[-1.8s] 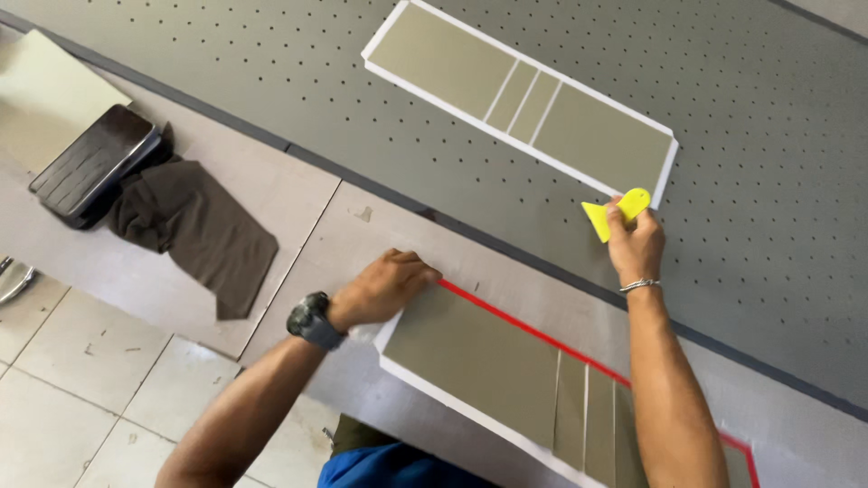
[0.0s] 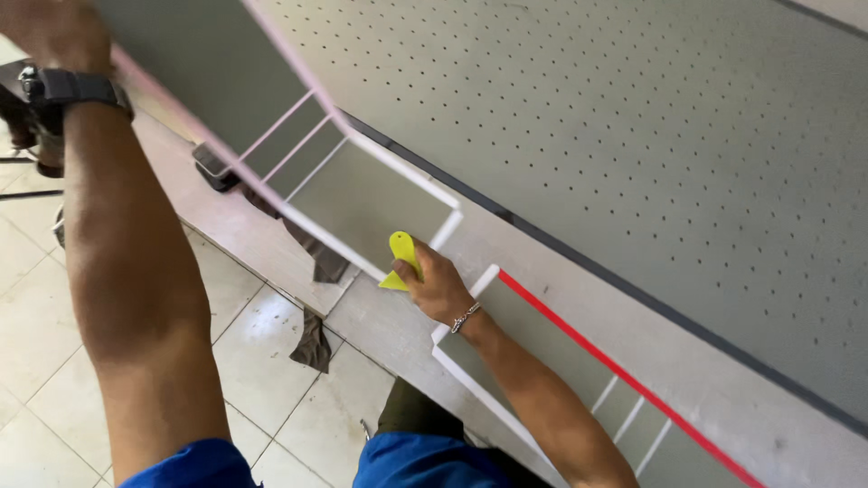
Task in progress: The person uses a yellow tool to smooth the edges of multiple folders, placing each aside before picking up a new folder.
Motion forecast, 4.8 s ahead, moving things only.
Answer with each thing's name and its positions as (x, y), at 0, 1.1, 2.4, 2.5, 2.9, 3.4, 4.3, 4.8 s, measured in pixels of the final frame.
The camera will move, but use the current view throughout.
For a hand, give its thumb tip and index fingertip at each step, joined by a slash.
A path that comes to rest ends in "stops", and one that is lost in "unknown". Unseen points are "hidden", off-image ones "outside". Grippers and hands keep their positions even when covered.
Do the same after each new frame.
yellow plastic scraper: (400, 262) (517, 277) outside outside (647, 477) outside outside (706, 476)
grey board folder with red cover: (604, 400) (604, 400) (623, 311) (569, 339) (568, 397) stops
grey board folder with red cover: (285, 149) (382, 230) stops
right hand: (399, 261)/(402, 248) (513, 287)/(521, 279) outside outside (649, 482)/(659, 481) outside outside (709, 487)/(713, 467)

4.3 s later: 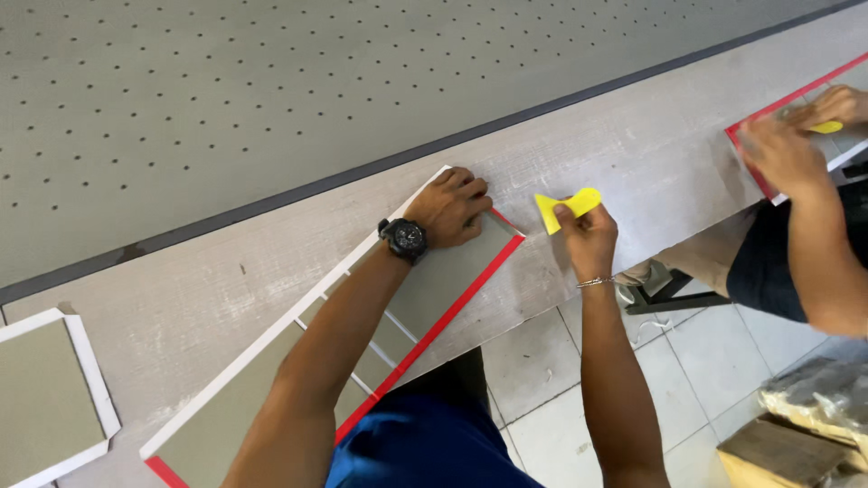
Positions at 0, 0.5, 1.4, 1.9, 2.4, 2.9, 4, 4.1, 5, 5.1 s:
yellow plastic scraper: (566, 207) (470, 264) (452, 326) (547, 186) (497, 219) (472, 229) (496, 225) (500, 197) (432, 265) (469, 243)
grey board folder with red cover: (339, 332) (339, 332) (330, 335) (322, 316) (332, 306) (332, 306) (353, 298) (381, 283) (395, 280) (395, 280)
left hand: (479, 220)/(482, 210) (470, 206)/(472, 213) (465, 178)/(467, 180) (448, 247)/(410, 192) (458, 258)/(436, 225) (438, 290)/(429, 242) (376, 291)/(344, 238) (399, 278)/(371, 225) (400, 282)/(384, 243) (398, 279)/(382, 245)
right hand: (555, 213)/(563, 210) (478, 268)/(467, 255) (465, 321)/(460, 312) (542, 188)/(549, 186) (497, 224)/(487, 213) (490, 233)/(466, 222) (490, 230)/(491, 221) (490, 208)/(491, 200) (444, 261)/(423, 259) (480, 242)/(464, 237)

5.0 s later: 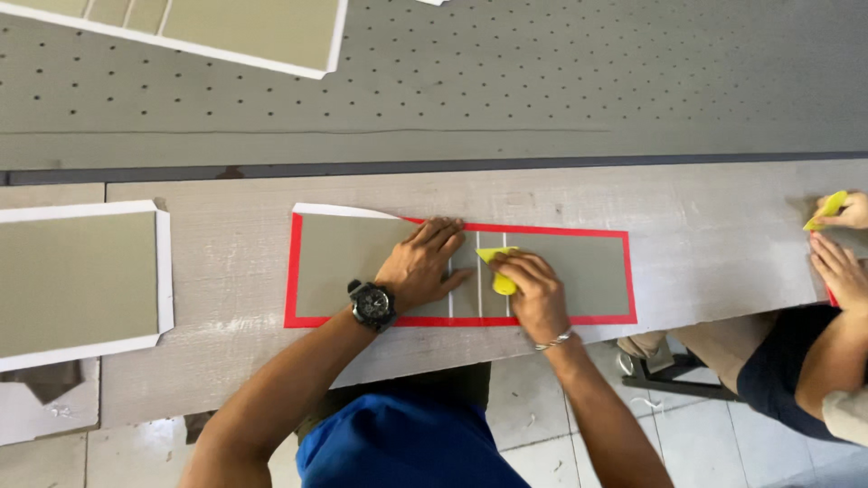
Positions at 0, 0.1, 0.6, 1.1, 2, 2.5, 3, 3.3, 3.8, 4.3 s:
yellow plastic scraper: (499, 268) (537, 258) (495, 233) (423, 260) (364, 227) (353, 225) (639, 249) (627, 258) (674, 44) (321, 56)
grey board folder with red cover: (461, 271) (461, 271) (461, 271) (464, 277) (460, 279) (457, 281) (465, 276) (456, 279) outside outside
grey board folder with red cover: (79, 283) (79, 283) (79, 283) (79, 283) (79, 283) (79, 283) (79, 283) (79, 283) outside outside
left hand: (469, 274)/(464, 234) (467, 271)/(462, 236) (444, 264)/(436, 217) (408, 266)/(394, 229) (326, 259)/(313, 225) (317, 257)/(313, 231) (323, 260)/(313, 227) (310, 254)/(295, 222) (138, 276)/(68, 251) (230, 296)/(168, 263)
right hand: (510, 268)/(493, 260) (547, 261)/(535, 252) (496, 241)/(497, 238) (436, 261)/(417, 260) (376, 226)/(363, 221) (353, 239)/(360, 238) (623, 249)/(632, 250) (618, 263)/(620, 256) (676, 60)/(682, 68) (325, 64)/(317, 47)

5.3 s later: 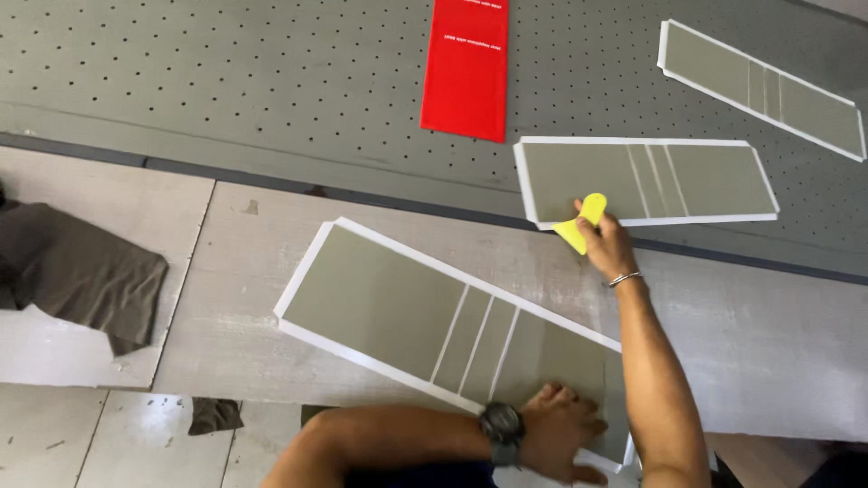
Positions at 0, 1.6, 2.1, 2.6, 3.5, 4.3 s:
yellow plastic scraper: (582, 224) (595, 333) (612, 351) (730, 390) (709, 345) (678, 381)
grey board folder with red cover: (468, 346) (473, 356) (546, 358) (540, 352) (563, 340) (563, 340)
grey board folder with white flaps: (647, 180) (423, 208) (322, 233) (256, 250) (292, 252) (292, 252)
left hand: (599, 476)/(585, 418) (260, 80)/(259, 83) unknown
right hand: (581, 222)/(577, 206) (594, 334)/(588, 308) (609, 348)/(598, 332) (724, 388)/(732, 378) (699, 347)/(705, 357) (682, 394)/(678, 372)

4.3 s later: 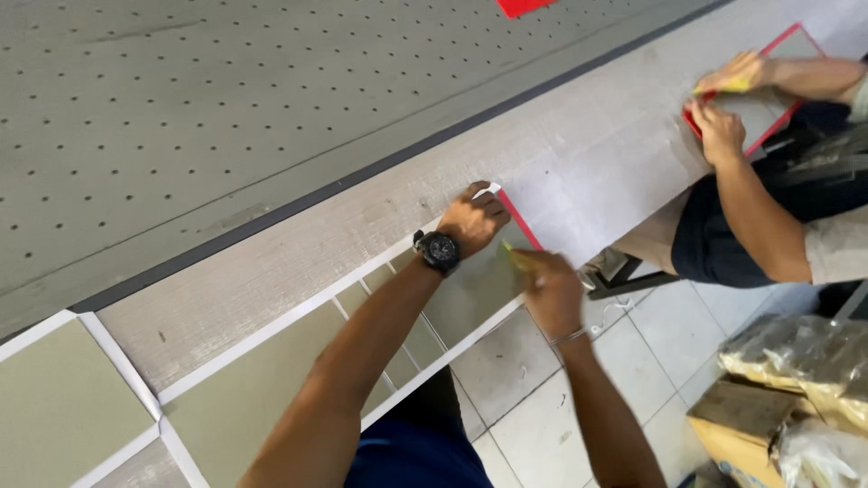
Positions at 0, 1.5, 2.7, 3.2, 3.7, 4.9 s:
yellow plastic scraper: (519, 259) (531, 162) (554, 171) (549, 185) (512, 235) (422, 283)
left hand: (505, 216)/(504, 219) (479, 254)/(453, 213) (462, 283)/(448, 230) (464, 282)/(448, 236) (462, 281)/(447, 241) (380, 306)/(359, 270)
right hand: (528, 268)/(514, 253) (523, 174)/(522, 162) (550, 175)/(546, 169) (541, 191)/(543, 181) (516, 237)/(507, 236) (429, 282)/(414, 284)

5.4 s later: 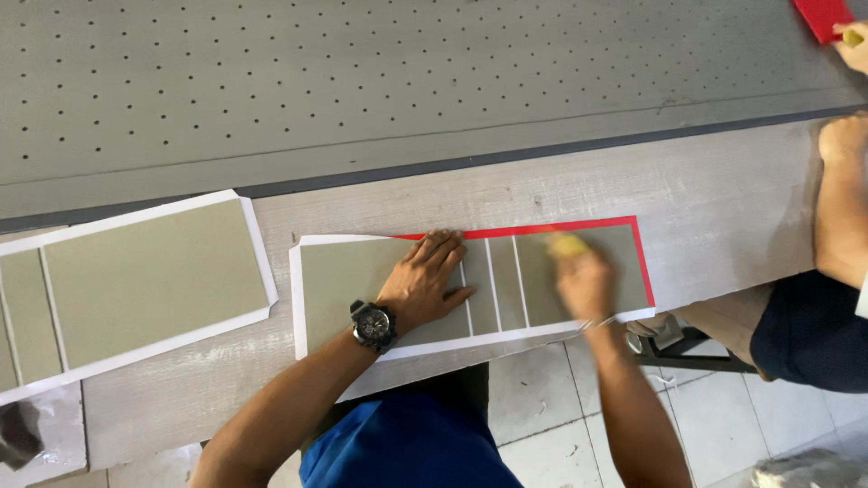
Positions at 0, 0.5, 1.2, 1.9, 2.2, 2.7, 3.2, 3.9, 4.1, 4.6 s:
yellow plastic scraper: (566, 247) (487, 243) (498, 215) (467, 274) (580, 204) (459, 218) (392, 285) (690, 202) (688, 220) (704, 332)
grey board folder with red cover: (475, 287) (475, 287) (529, 268) (519, 269) (519, 269) (519, 269) (519, 269) (519, 268) (530, 264) (507, 259)
left hand: (472, 292)/(464, 249) (453, 275)/(447, 238) (460, 257)/(443, 227) (442, 274)/(434, 240) (436, 271)/(432, 245) (379, 276)/(352, 216) (388, 288)/(372, 232) (444, 255)/(415, 210) (562, 285)/(552, 208) (510, 199)/(501, 189)
right hand: (555, 242)/(557, 247) (488, 253)/(494, 252) (493, 220)/(489, 213) (476, 272)/(456, 265) (578, 219)/(586, 216) (456, 225)/(468, 228) (399, 283)/(385, 285) (685, 201)/(692, 212) (685, 216)/(689, 233) (700, 326)/(706, 327)

